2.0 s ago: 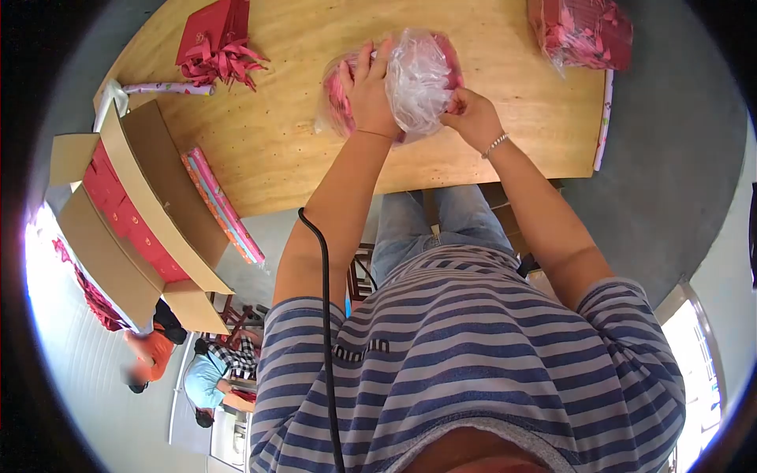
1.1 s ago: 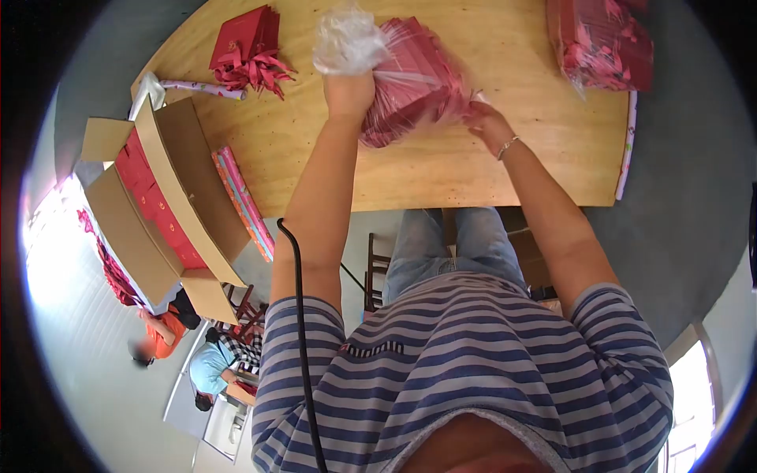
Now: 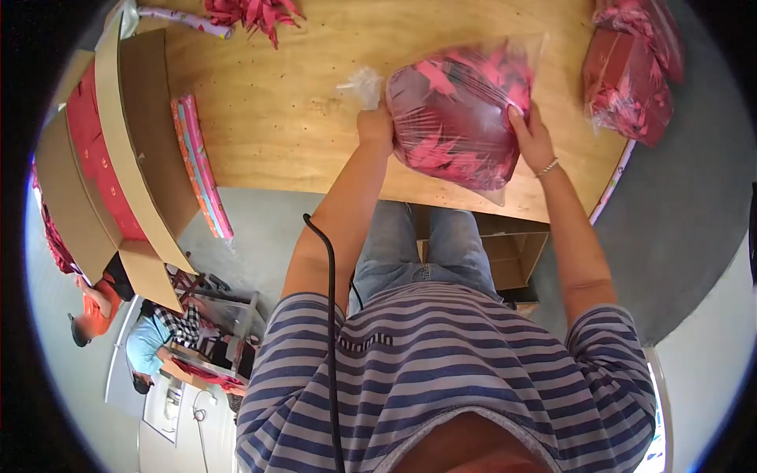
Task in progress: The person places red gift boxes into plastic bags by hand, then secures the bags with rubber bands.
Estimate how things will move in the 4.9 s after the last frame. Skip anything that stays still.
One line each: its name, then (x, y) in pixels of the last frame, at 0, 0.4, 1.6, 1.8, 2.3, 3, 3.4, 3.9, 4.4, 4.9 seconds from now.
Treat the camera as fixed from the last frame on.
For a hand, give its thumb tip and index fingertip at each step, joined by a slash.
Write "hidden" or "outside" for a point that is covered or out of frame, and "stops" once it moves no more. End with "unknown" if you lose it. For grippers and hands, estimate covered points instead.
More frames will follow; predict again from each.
clear plastic bag of red gift boxes: (459, 116) (446, 129) (427, 187) (432, 190) (429, 186) (409, 184) (407, 154) (411, 160) (413, 169) (422, 159)
left hand: (381, 93)/(388, 113) (377, 109)/(380, 125) (376, 161)/(377, 171) (377, 163)/(375, 173) (362, 157)/(374, 157) (479, 194)/(483, 177) (435, 156)/(444, 140) (436, 166)/(442, 151) (440, 155)/(443, 146) (445, 168)/(455, 149)
right hand: (513, 107)/(526, 93) (410, 66)/(408, 52) (373, 149)/(378, 150) (381, 106)/(380, 106) (421, 126)/(420, 119) (490, 225)/(460, 194) (453, 167)/(452, 158) (450, 145)/(436, 144) (450, 181)/(430, 146) (466, 180)/(466, 162)

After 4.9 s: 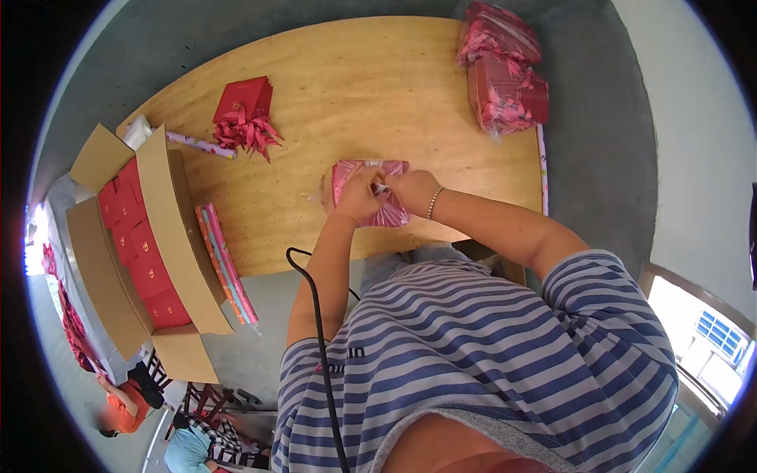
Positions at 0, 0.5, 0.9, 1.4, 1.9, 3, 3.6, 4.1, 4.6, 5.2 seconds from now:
left hand: (384, 194)/(384, 181) (378, 192)/(380, 186) (377, 186)/(378, 183) (378, 188)/(372, 182) (380, 187)/(390, 191) (391, 194)/(384, 187) (371, 192)/(373, 187) (369, 200)/(372, 191) (373, 198)/(374, 191) (369, 198)/(362, 200)
right hand: (396, 194)/(393, 186) (387, 183)/(380, 185) (382, 186)/(363, 177) (393, 187)/(395, 200) (389, 203)/(381, 223) (358, 176)/(355, 179) (397, 179)/(380, 173) (393, 178)/(367, 173) (382, 176)/(375, 174) (381, 199)/(379, 199)

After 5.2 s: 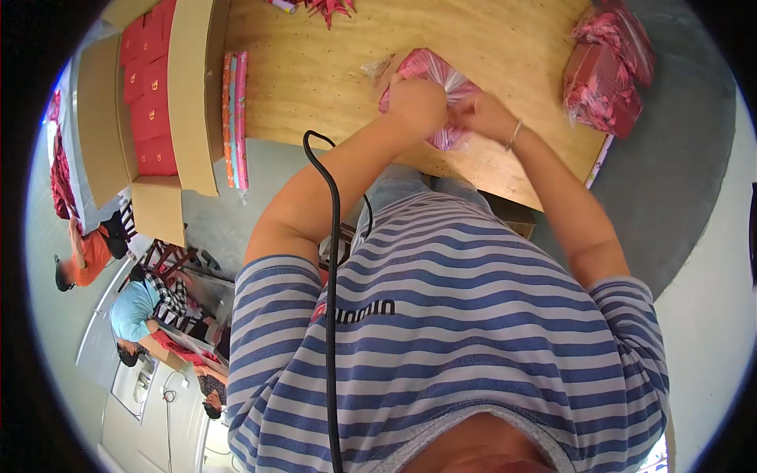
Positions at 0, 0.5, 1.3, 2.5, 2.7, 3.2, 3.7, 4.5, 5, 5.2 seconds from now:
left hand: (435, 106)/(426, 104) (434, 105)/(429, 109) (449, 116)/(453, 124) (460, 124)/(466, 112) (463, 113)/(464, 113) (463, 123)/(470, 116) (459, 113)/(462, 114) (436, 121)/(440, 102) (430, 117)/(431, 112) (435, 111)/(434, 106)
right hand: (447, 114)/(443, 112) (436, 120)/(432, 109) (449, 161)/(443, 159) (479, 127)/(469, 133) (480, 139)/(464, 122) (476, 125)/(475, 120) (488, 131)/(481, 102) (443, 83)/(446, 79) (447, 83)/(454, 90) (447, 82)/(455, 85)

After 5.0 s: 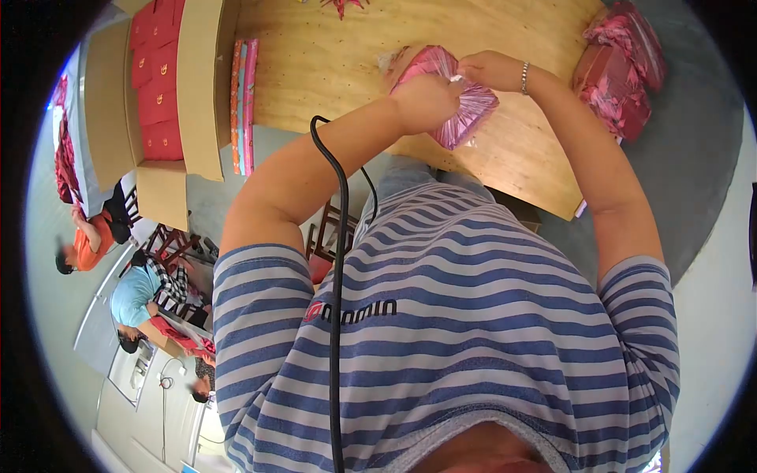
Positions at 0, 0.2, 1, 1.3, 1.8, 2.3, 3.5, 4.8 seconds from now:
left hand: (441, 108)/(442, 103) (446, 102)/(445, 97) (457, 100)/(461, 99) (459, 98)/(463, 95) (453, 98)/(452, 93) (450, 92)/(451, 87) (448, 89)/(456, 84) (452, 91)/(454, 81)
right hand: (458, 75)/(465, 82) (459, 74)/(467, 78) (480, 110)/(478, 108) (484, 109)/(482, 107) (462, 111)/(461, 107) (462, 103)/(462, 96) (457, 92)/(464, 82) (459, 94)/(466, 85)

